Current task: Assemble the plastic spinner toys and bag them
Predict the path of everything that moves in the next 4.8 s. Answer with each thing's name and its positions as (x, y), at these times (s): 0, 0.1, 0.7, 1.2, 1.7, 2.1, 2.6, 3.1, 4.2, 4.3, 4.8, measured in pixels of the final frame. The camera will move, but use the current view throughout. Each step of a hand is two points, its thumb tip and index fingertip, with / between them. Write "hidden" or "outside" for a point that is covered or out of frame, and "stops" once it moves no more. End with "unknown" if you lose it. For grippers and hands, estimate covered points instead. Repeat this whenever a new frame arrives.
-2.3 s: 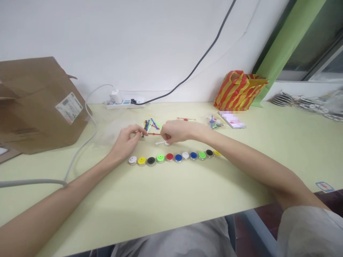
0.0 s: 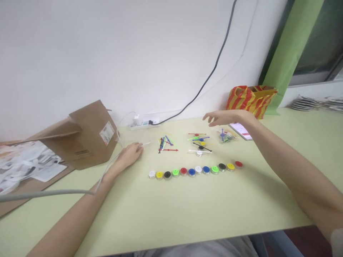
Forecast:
clear plastic bag: (140, 145) (140, 145) (144, 137) (159, 134) (164, 138) (163, 139) (162, 140) (161, 145) (165, 155) (164, 155) (164, 146)
left hand: (143, 148)/(143, 147) (142, 146)/(143, 146) (139, 147)/(145, 134) (143, 144)/(159, 129) (159, 147)/(163, 131) (171, 155)/(158, 128) (159, 146)/(161, 131) (157, 146)/(164, 136) (166, 161)/(176, 142) (165, 161)/(173, 139) (162, 155)/(163, 132)
right hand: (210, 127)/(204, 121) (210, 127)/(203, 122) (196, 128)/(188, 125) (190, 126)/(175, 117) (175, 131)/(177, 137) (176, 133)/(173, 139) (172, 132)/(173, 138) (172, 155)/(157, 151) (168, 176)/(161, 167) (168, 175)/(158, 166) (195, 146)/(199, 144)

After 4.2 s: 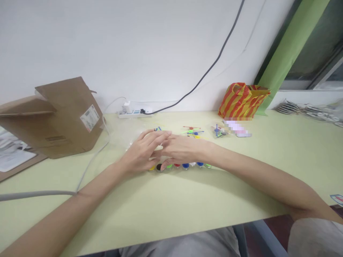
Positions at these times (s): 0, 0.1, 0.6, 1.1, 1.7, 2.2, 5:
clear plastic bag: (158, 147) (157, 146) (158, 137) (156, 135) (152, 140) (150, 133) (151, 136)
white spinner: (193, 147) (193, 147) (193, 147) (170, 143) hidden hidden hidden
left hand: (159, 153)/(171, 134) (158, 154)/(169, 130) (154, 146)/(157, 122) (153, 146)/(151, 118) (159, 146)/(153, 118) (155, 141)/(142, 113) (154, 143)/(149, 119)
right hand: (160, 168)/(153, 159) (160, 168)/(150, 158) (190, 139)/(195, 137) (185, 138)/(187, 140) (159, 135)/(157, 133) (203, 147)/(207, 144) unknown

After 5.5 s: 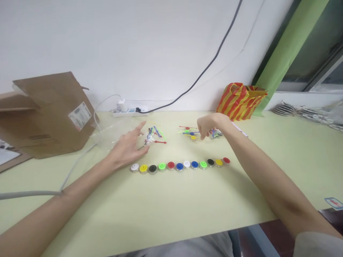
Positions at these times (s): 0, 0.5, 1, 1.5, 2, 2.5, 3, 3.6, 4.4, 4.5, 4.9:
clear plastic bag: (146, 136) (150, 140) (141, 140) (140, 131) (138, 131) (142, 123) (145, 124) (145, 131) (127, 117) (129, 117) (138, 124)
black spinner: hidden hidden hidden (137, 133) (133, 135) (137, 133) (139, 135) (146, 137) hidden hidden hidden
yellow spinner: (193, 138) (169, 132) (140, 144) (140, 130) (139, 129) (141, 127) (143, 129) (149, 133) (134, 129) (136, 128) (142, 131)
blue spinner: (192, 133) (192, 133) (192, 133) (191, 133) (191, 132) (191, 131) (192, 131) (160, 117) (127, 131) (128, 131) (134, 135)
left hand: (149, 146)/(145, 122) (150, 150)/(148, 123) (148, 147)/(147, 121) (143, 139)/(138, 117) (142, 135)/(143, 127) (141, 134)/(136, 115) (142, 135)/(139, 117) (140, 141)/(143, 122) (145, 132)/(142, 128) (145, 132)/(145, 129) (149, 137)/(150, 135)
right hand: (202, 141)/(205, 136) (179, 131)/(180, 134) (147, 143)/(141, 146) (145, 126)/(143, 130) (136, 131)/(126, 132) (199, 136)/(196, 132) (199, 132)/(196, 131) (170, 110)/(171, 116) (187, 124)/(183, 122) (193, 130)/(189, 128) (190, 131)/(193, 131)

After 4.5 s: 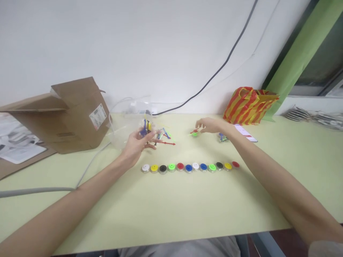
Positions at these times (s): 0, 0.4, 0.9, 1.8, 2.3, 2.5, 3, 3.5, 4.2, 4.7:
clear plastic bag: (144, 118) (151, 124) (153, 129) (161, 137) (160, 138) (160, 137) (160, 138) (159, 140) (157, 133) (158, 134)
yellow spinner: (149, 128) (154, 132) (156, 132) (162, 140) (163, 141) (163, 142) hidden hidden hidden hidden
blue spinner: (144, 131) (148, 135) (151, 135) (156, 143) (156, 144) (157, 145) (155, 146) hidden hidden hidden
green spinner: (195, 134) (193, 135) (193, 136) (171, 115) (161, 123) (166, 123) (170, 115) (157, 141) (154, 136) (155, 137)
red spinner: (196, 131) (196, 131) (196, 131) (196, 131) (196, 131) (196, 131) (196, 131) (196, 130) (197, 129) (178, 145)
left hand: (157, 132)/(156, 129) (161, 137)/(161, 136) (160, 137)/(158, 128) (168, 147)/(167, 136) (168, 148)/(168, 137) (168, 150)/(168, 135) (167, 150)/(168, 136) (169, 154)/(170, 137) (165, 144)/(162, 129) (166, 145)/(163, 131)
right hand: (201, 132)/(197, 130) (198, 134)/(201, 133) (196, 135)/(196, 133) (175, 103)/(177, 109) (169, 109)/(169, 114) (171, 110)/(171, 116) (173, 97)/(173, 106) (165, 124)/(156, 127) (205, 128)/(202, 130) (190, 145)/(192, 142)

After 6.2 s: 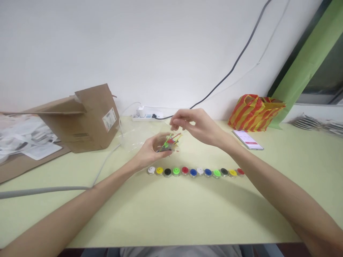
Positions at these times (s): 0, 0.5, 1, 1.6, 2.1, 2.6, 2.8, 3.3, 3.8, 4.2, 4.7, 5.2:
clear plastic bag: (169, 141) (169, 141) (172, 143) (169, 136) (164, 138) (166, 140) (172, 140) (184, 138) (171, 142) (165, 143) (164, 145) (167, 147)
yellow spinner: hidden hidden hidden (174, 131) (168, 134) hidden hidden hidden hidden (159, 149) (158, 150) (162, 151)
green spinner: (167, 144) (167, 144) (165, 143) (162, 141) (161, 142) (165, 147) (171, 145) (190, 143) (181, 144) (175, 145) (168, 147) (170, 146)
red spinner: (170, 141) (173, 141) (176, 141) (166, 134) (156, 134) hidden hidden hidden hidden (165, 141) (163, 143) (165, 144)
left hand: (174, 153)/(174, 134) (175, 152)/(175, 135) (178, 155)/(178, 141) (173, 146)/(174, 144) (173, 148)/(170, 129) (164, 149)/(171, 128) (171, 152)/(175, 129) (171, 145)/(167, 124) (173, 144)/(175, 140) (162, 134)/(167, 135) (158, 130)/(161, 131) (156, 133)/(157, 135)
right hand: (175, 124)/(172, 128) (181, 132)/(187, 133) (178, 121)/(172, 125) (174, 137)/(171, 122) (176, 127)/(174, 118) (168, 124)/(181, 136) (179, 122)/(186, 127) (184, 125)/(184, 117) (180, 125)/(171, 120) (176, 130)/(168, 119) (173, 131)/(171, 128) (179, 131)/(176, 132)

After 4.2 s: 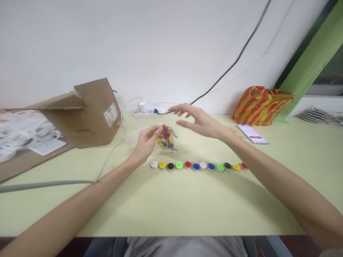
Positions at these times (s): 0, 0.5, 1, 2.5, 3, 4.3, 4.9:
clear plastic bag: (167, 138) (167, 140) (169, 141) (170, 143) (183, 112) (220, 137) (220, 137)
yellow spinner: (161, 143) (160, 145) (164, 146) (166, 148) (177, 115) hidden hidden
blue spinner: (171, 147) (169, 147) (174, 149) (175, 151) (185, 123) hidden hidden
green spinner: (177, 140) (170, 141) (172, 141) (174, 145) hidden hidden hidden
red spinner: (167, 135) (165, 137) (167, 138) (169, 141) (184, 111) hidden hidden
left hand: (164, 128)/(169, 129) (160, 124)/(163, 125) (158, 127)/(159, 129) (168, 131)/(167, 131) (159, 125)/(160, 127) (163, 136)/(167, 139) (154, 164)/(154, 163)
right hand: (179, 124)/(170, 112) (175, 125)/(173, 123) (181, 125)/(178, 127) (175, 131)/(174, 134) (191, 100)/(194, 105) (207, 119)/(203, 113) (198, 127)/(191, 120)

